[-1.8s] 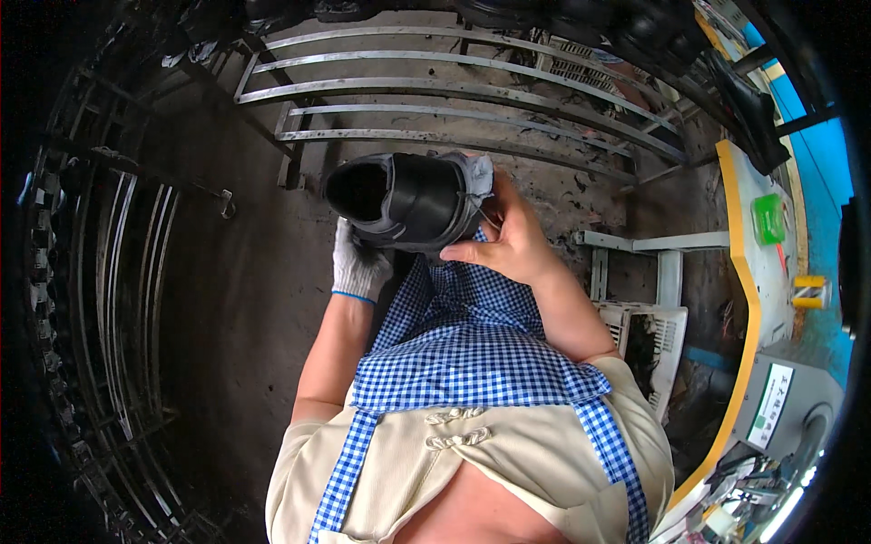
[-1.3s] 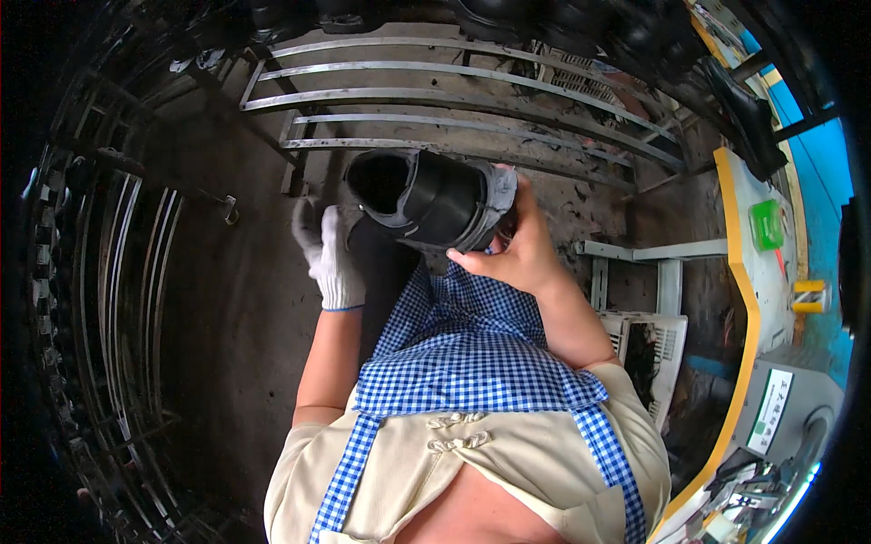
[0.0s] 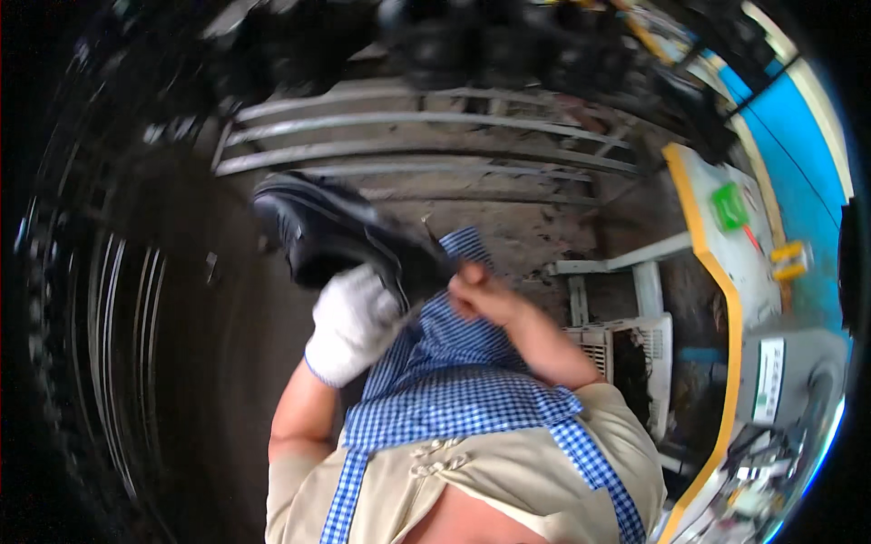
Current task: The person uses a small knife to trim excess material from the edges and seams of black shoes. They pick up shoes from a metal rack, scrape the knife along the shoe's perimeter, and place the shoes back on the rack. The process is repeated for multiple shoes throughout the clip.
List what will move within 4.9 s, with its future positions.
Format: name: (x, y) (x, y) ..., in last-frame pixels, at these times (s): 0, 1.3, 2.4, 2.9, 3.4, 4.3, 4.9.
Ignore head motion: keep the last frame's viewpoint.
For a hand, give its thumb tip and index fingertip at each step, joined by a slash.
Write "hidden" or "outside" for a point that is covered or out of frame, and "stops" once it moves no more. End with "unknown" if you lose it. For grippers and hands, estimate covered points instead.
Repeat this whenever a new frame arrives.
small trimming knife: hidden hidden hidden (514, 282) (414, 298) (438, 294) hidden
black leather shoe: (357, 242) (647, 81) stops
black leather shoe: (701, 116) (701, 116) (574, 257) (370, 276) (394, 319) (405, 329) (389, 244)
left hand: (404, 306)/(409, 287) (397, 323)/(401, 312) (424, 301)/(428, 275) (333, 248)/(314, 216) (405, 302)/(389, 242) (425, 317)/(415, 261) (296, 255)/(320, 240)
right hand: (445, 285)/(432, 285) (659, 157)/(649, 175) (606, 292)/(617, 278) (495, 296)/(486, 279) (443, 278)/(425, 270) (461, 291)/(461, 278) (423, 294)/(448, 205)

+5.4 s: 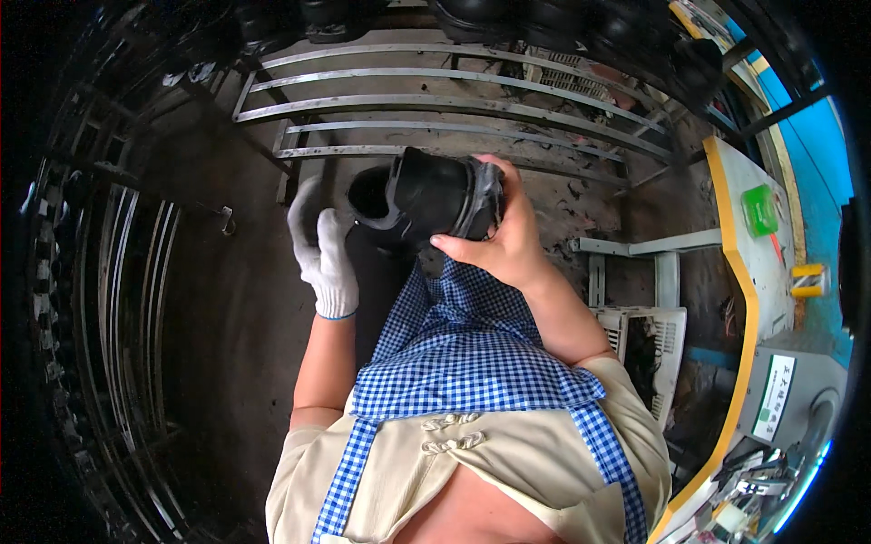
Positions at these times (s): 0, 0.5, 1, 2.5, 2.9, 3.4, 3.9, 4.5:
small trimming knife: hidden (440, 239) (535, 149) hidden (799, 121) hidden (741, 2) outside
black leather shoe: (429, 199) (401, 212) (403, 218) (738, 100) stops
left hand: (330, 212)/(317, 186) (425, 245)/(420, 215) (422, 249)/(412, 225) (412, 292)/(417, 279) (422, 287)/(427, 273) (427, 295)/(433, 282) (433, 291)/(435, 270) unknown
right hand: (437, 245)/(476, 161) (450, 229)/(442, 200) (511, 164)/(495, 169) (731, 137)/(708, 128) (789, 99)/(772, 86) unknown

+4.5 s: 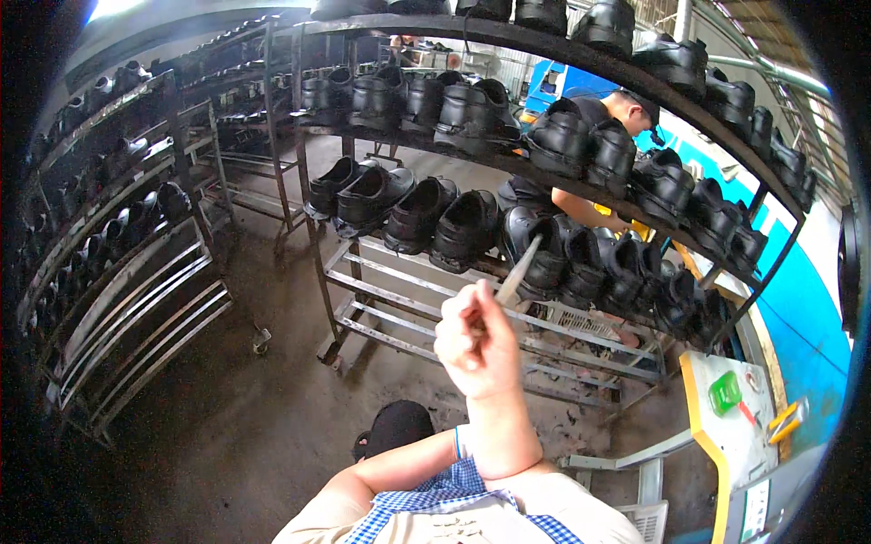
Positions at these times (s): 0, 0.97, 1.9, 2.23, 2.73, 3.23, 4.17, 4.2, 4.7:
small trimming knife: (513, 280) (371, 388) (279, 535) (260, 514) (291, 512) hidden hidden hidden hidden
right hand: (489, 281)/(467, 306) (341, 418)/(340, 450) (296, 515)/(297, 508) (284, 504)/(284, 497) (300, 507)/(299, 500) (473, 442)/(468, 440) (456, 457)/(462, 462) (456, 465)/(464, 471) (486, 410)/(482, 423)

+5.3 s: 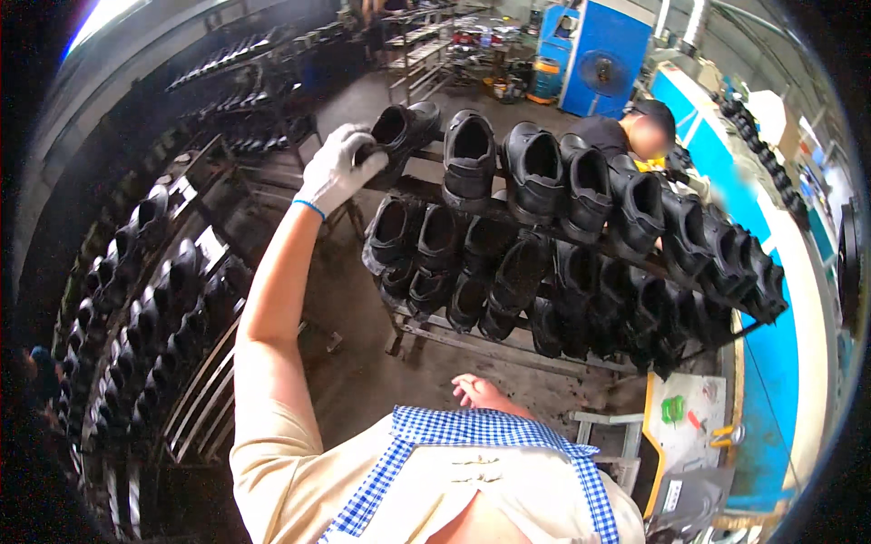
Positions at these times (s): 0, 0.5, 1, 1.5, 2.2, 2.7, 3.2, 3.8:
small trimming knife: hidden hidden hidden (450, 265) (424, 290) (407, 306) (403, 323) (416, 315)
black leather shoe: (397, 139) (320, 249) (366, 344) (388, 342) (369, 306) (350, 355) (377, 365) (373, 360)
left hand: (382, 160)/(369, 143) (279, 281)/(289, 267) (340, 343)/(358, 331) (368, 341)/(380, 334) (373, 370)/(374, 344) (356, 335)/(340, 294) (392, 344)/(381, 307) (388, 341)/(378, 307)
right hand: (460, 382)/(452, 383) (380, 351)/(388, 291) (398, 344)/(386, 311) (422, 293)/(422, 292) (433, 324)/(400, 343) (417, 321)/(405, 309) (434, 335)/(411, 324) (440, 323)/(422, 311)

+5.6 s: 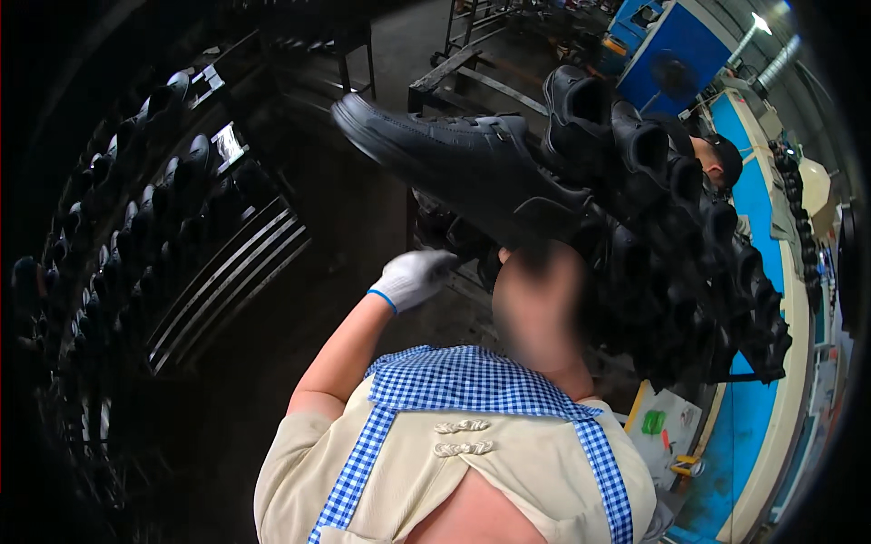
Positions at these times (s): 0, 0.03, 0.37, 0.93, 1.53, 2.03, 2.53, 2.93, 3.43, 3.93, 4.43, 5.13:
small trimming knife: hidden hidden hidden (571, 228) (553, 256) (479, 284) (478, 263) (474, 275) (460, 244) (479, 247) (499, 249) (502, 259)
black leather shoe: (470, 170) (469, 166) (498, 105) (486, 91) stops
black leather shoe: (577, 117) (577, 117) (577, 117) (581, 116) (460, 264) (425, 271) (417, 263) (423, 267) (423, 261) (439, 269) (437, 271) (453, 241)
left hand: (442, 268)/(443, 253) (441, 283)/(441, 266) (449, 261)/(446, 225) (591, 152)/(596, 104) (463, 265)/(462, 244) (433, 286)/(424, 267) (447, 292)/(434, 265) (449, 288)/(435, 263) (419, 282)/(404, 251) (450, 288)/(439, 273) (434, 277)/(434, 266) (409, 308)/(370, 249)
right hand: (570, 243)/(508, 241) (572, 243)/(508, 238) (464, 169)/(520, 141) (531, 213)/(549, 197) (495, 287)/(518, 222) (458, 282)/(472, 275) (470, 272)/(479, 267) (468, 273)/(473, 262) (487, 274)/(472, 251) (486, 261)/(474, 236) (481, 281)/(487, 244) (536, 220)/(523, 220)

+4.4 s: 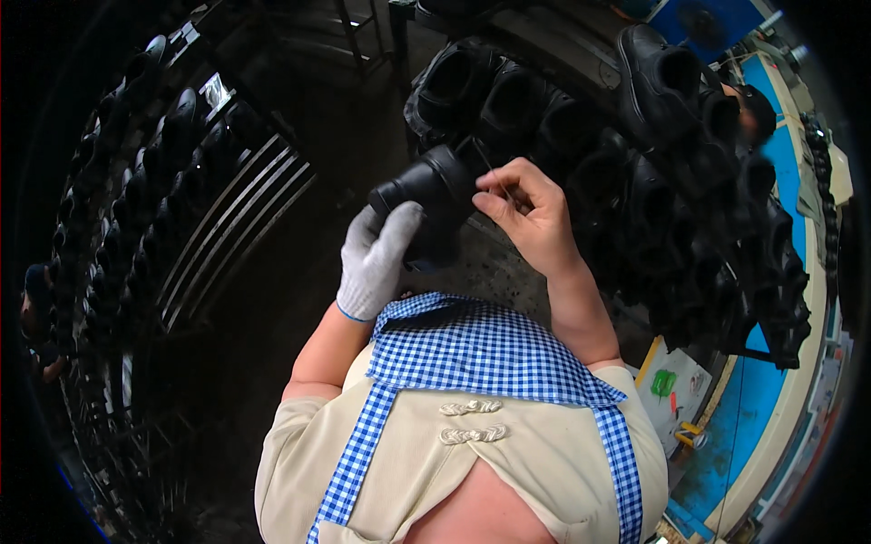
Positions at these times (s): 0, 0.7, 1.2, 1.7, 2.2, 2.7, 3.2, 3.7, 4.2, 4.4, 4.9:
small trimming knife: (494, 174) (502, 187) (506, 194) (508, 251) (493, 229) (472, 200) (482, 264) (600, 225) (688, 261) (600, 224) (527, 219)
black leather shoe: (426, 201) (446, 167) (387, 187) (408, 195) (372, 227) (384, 246) (373, 204) (467, 165) (591, 115) (476, 157) (428, 167)
left hand: (413, 208)/(418, 195) (392, 244)/(350, 180) (301, 184)/(308, 171) (322, 207)/(323, 151) (366, 197)/(336, 147) (369, 204)/(365, 148) (285, 153)/(318, 133) (308, 139)/(350, 122) (430, 188)/(451, 124) (320, 145)/(369, 108) (329, 141)/(365, 133)
right hand: (473, 212)/(480, 168) (542, 143)/(528, 143) (510, 190)/(478, 207) (533, 216)/(473, 228) (476, 245)/(473, 237) (474, 231)/(474, 181) (443, 277)/(450, 215) (549, 248)/(546, 177) (624, 248)/(635, 183) (558, 239)/(519, 202) (557, 249)/(545, 229)

